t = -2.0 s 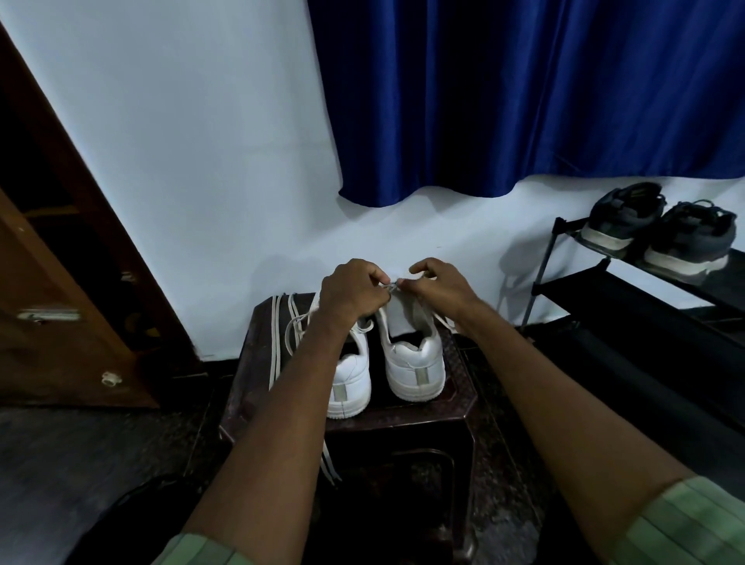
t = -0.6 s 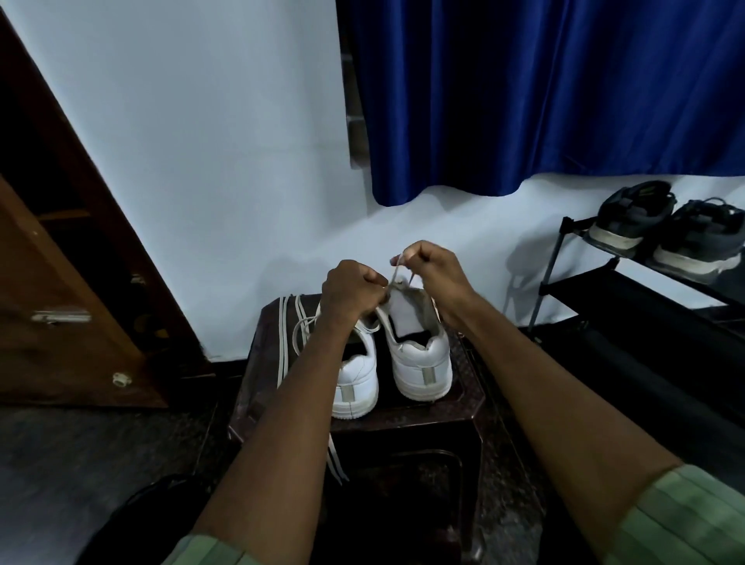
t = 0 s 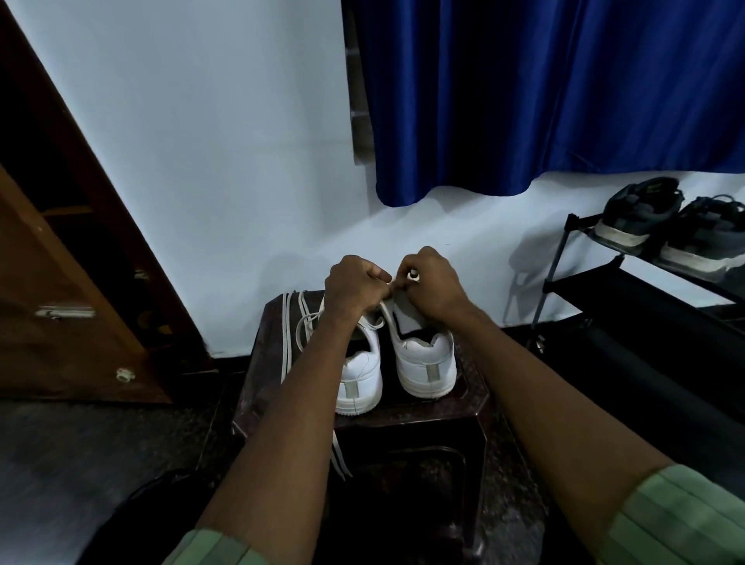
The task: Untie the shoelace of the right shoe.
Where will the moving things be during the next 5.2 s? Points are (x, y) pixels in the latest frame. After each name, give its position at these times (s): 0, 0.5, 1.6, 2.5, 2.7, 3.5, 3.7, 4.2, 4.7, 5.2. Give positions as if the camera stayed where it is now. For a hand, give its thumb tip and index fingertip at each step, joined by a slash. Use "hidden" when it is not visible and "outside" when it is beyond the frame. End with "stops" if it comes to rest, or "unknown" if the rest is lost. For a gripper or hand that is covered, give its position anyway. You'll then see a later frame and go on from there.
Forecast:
white shoelace: (412, 277) (408, 282) (398, 286) (414, 282) (412, 283) (400, 278) (406, 283) (403, 280) (404, 262) (407, 274)
left hand: (388, 292)/(391, 281) (392, 293)/(391, 281) (391, 295)/(392, 281) (401, 292)/(401, 279) (393, 290)/(395, 283) (395, 245)/(388, 266) (403, 276)/(377, 271) (395, 244)/(392, 254) (388, 239)/(401, 256) (406, 273)/(405, 283)
right hand: (405, 284)/(401, 284) (403, 288)/(404, 288) (398, 295)/(403, 288) (418, 279)/(422, 276) (419, 286)/(415, 287) stops

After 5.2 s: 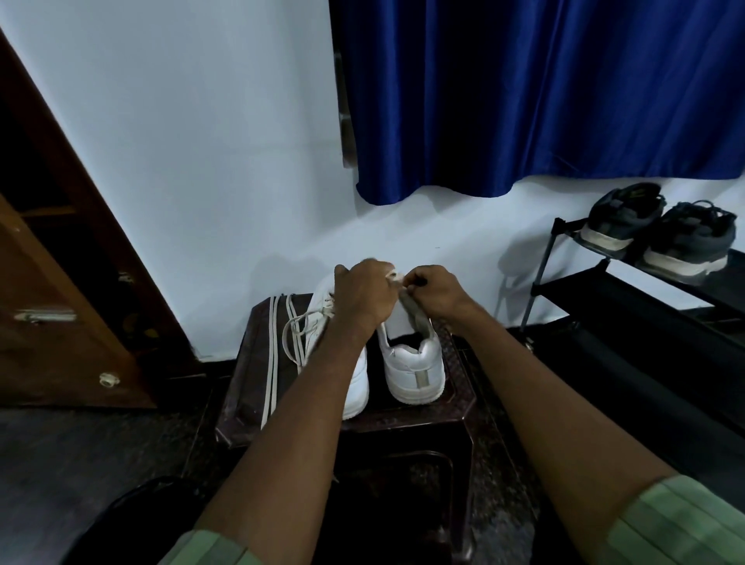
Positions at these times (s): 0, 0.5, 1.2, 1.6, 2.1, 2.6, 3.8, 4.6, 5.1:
white shoelace: (395, 277) (383, 276) (385, 282) (404, 278) (406, 276) (411, 284) (413, 268) (416, 259) (414, 251)
left hand: (393, 276)/(392, 287) (388, 284)/(377, 282) (386, 277)/(373, 263) (380, 295)/(382, 281) (379, 294)/(382, 280) (378, 293)/(382, 279) (378, 292)/(382, 277) (408, 252)/(413, 258) (392, 251)/(404, 248)
right hand: (410, 291)/(402, 291) (407, 291)/(400, 291) (408, 296)/(405, 294) (416, 273)/(410, 276) (417, 271)/(411, 278) (414, 290)/(416, 293) (420, 237)/(425, 262) (419, 220)/(419, 245) (388, 243)/(405, 269)

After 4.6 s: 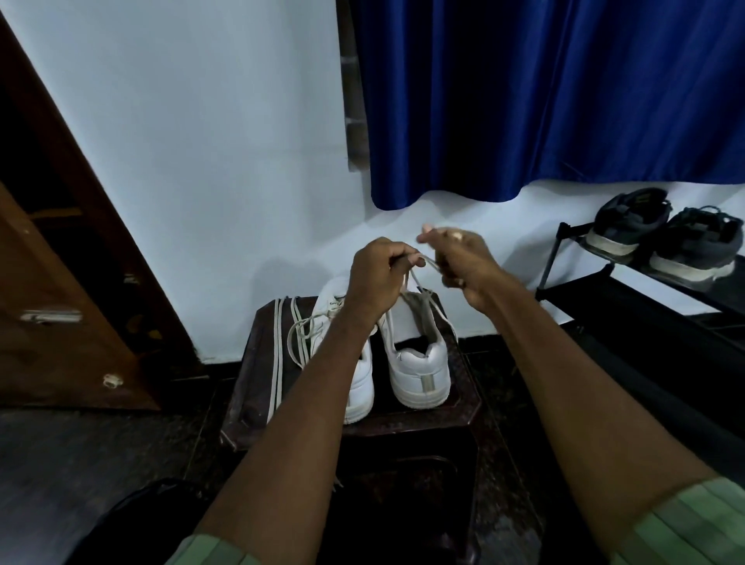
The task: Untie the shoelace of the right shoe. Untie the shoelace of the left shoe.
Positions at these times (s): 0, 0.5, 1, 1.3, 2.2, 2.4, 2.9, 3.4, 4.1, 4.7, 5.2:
white sneaker: (416, 348) (416, 348) (416, 348) (416, 348) (397, 356) (395, 359) (388, 361) stops
white sneaker: (360, 380) (360, 380) (360, 380) (360, 380) (360, 380) (360, 380) (360, 380) (360, 380) (317, 374) stops
white shoelace: (424, 263) (421, 255) (447, 269) (429, 262) (437, 297) (434, 298) (423, 306) (405, 309) (405, 309) hidden hidden
white shoelace: (313, 325) (313, 325) (313, 325) (313, 325) (313, 325) (313, 325) (313, 325) (313, 325) (266, 347) (290, 343) (290, 338)
left hand: (414, 256)/(419, 262) (398, 255)/(410, 251) (444, 254)/(451, 278) (412, 241)/(418, 254) (391, 289)/(406, 290) (388, 292)/(404, 292) (383, 286)/(399, 286) (337, 278)/(359, 274) (284, 322)/(308, 311) (318, 334)/(329, 308) (321, 316)/(331, 306)
right hand: (425, 224)/(425, 249) (394, 247)/(411, 273) (468, 183)/(447, 222) (449, 218)/(430, 263) (429, 286)/(426, 299) (425, 285)/(421, 299) (420, 253)/(412, 285) (408, 266)/(400, 296) (341, 324)/(330, 322) (347, 327)/(344, 326) (334, 329)/(354, 331)

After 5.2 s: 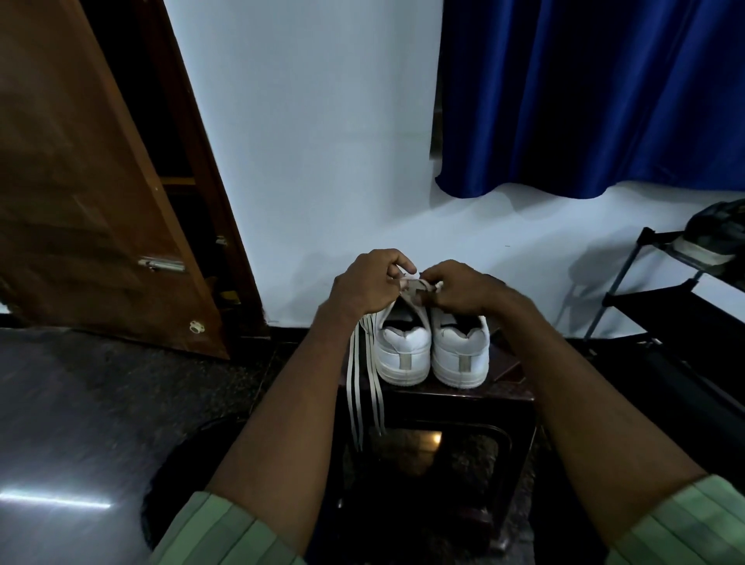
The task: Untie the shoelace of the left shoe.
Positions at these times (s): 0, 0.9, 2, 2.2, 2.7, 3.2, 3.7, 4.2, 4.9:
white shoelace: (411, 283) (401, 282) (386, 281) (389, 276) (393, 272) (399, 281) (404, 285) (401, 282) (414, 263)
left hand: (403, 285)/(414, 276) (382, 299)/(389, 286) (369, 264)/(362, 280) (365, 238)/(360, 245) (350, 218)/(363, 234) (396, 293)/(377, 301) (399, 298)/(396, 288) (399, 284)/(394, 300) (415, 271)/(412, 289)
right hand: (414, 298)/(432, 301) (426, 252)/(425, 265) (404, 274)/(420, 290) (424, 225)/(425, 248) (420, 219)/(418, 253) (402, 294)/(406, 286) (404, 288)/(408, 291) (404, 282)/(408, 296) (418, 250)/(413, 263)

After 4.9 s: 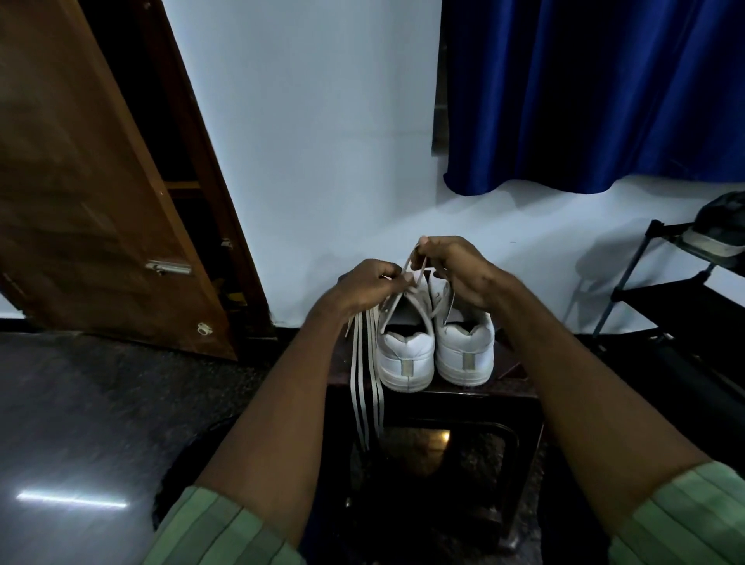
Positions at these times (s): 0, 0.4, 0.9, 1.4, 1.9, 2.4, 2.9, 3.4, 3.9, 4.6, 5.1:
white shoelace: (412, 261) (417, 242) (398, 268) (396, 283) (394, 284) (350, 272) (368, 315) (407, 289) (403, 287) (378, 293) (381, 267)
left hand: (417, 269)/(414, 287) (416, 285)/(415, 286) (394, 239)/(410, 242) (394, 277)/(385, 277) (383, 265)/(399, 257) (306, 255)/(298, 240) (409, 303)/(409, 291) (381, 299)/(397, 293) (395, 291)/(399, 286) (385, 241)/(386, 252) (370, 228)/(376, 245)
right hand: (420, 248)/(415, 261) (443, 207)/(439, 217) (413, 271)/(419, 214) (401, 283)/(412, 289) (417, 272)/(417, 279) (408, 310)/(410, 287) (406, 298)/(414, 287) (440, 294)/(423, 296) (417, 291)/(420, 301) (411, 284)/(425, 303) (422, 240)/(441, 259)

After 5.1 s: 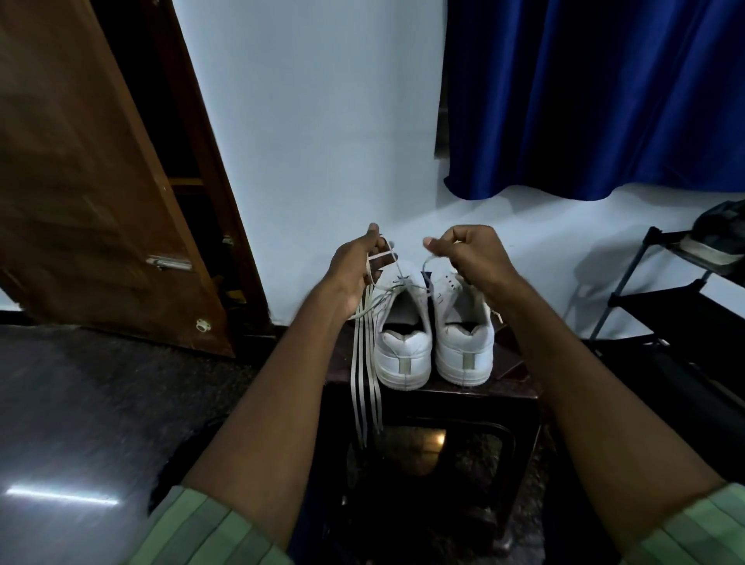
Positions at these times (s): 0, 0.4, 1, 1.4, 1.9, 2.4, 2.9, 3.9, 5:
white shoelace: (383, 267) (377, 300) (368, 282) (389, 285) (375, 299) (398, 283) (416, 266) (424, 262) (395, 266)
left hand: (373, 228)/(379, 244) (410, 281)/(399, 266) (320, 247)/(324, 242) (408, 293)/(392, 293) (346, 253)/(339, 269) (383, 304)/(383, 301) (385, 304)/(385, 301) (384, 302)/(383, 299) (398, 291)/(401, 286)
right hand: (425, 241)/(443, 260) (408, 290)/(415, 289) (416, 295)/(426, 304) (413, 293)/(423, 298) (413, 296)/(403, 283) (416, 286)/(412, 287) (428, 231)/(435, 255) (431, 248)/(432, 247) (397, 286)/(404, 268)

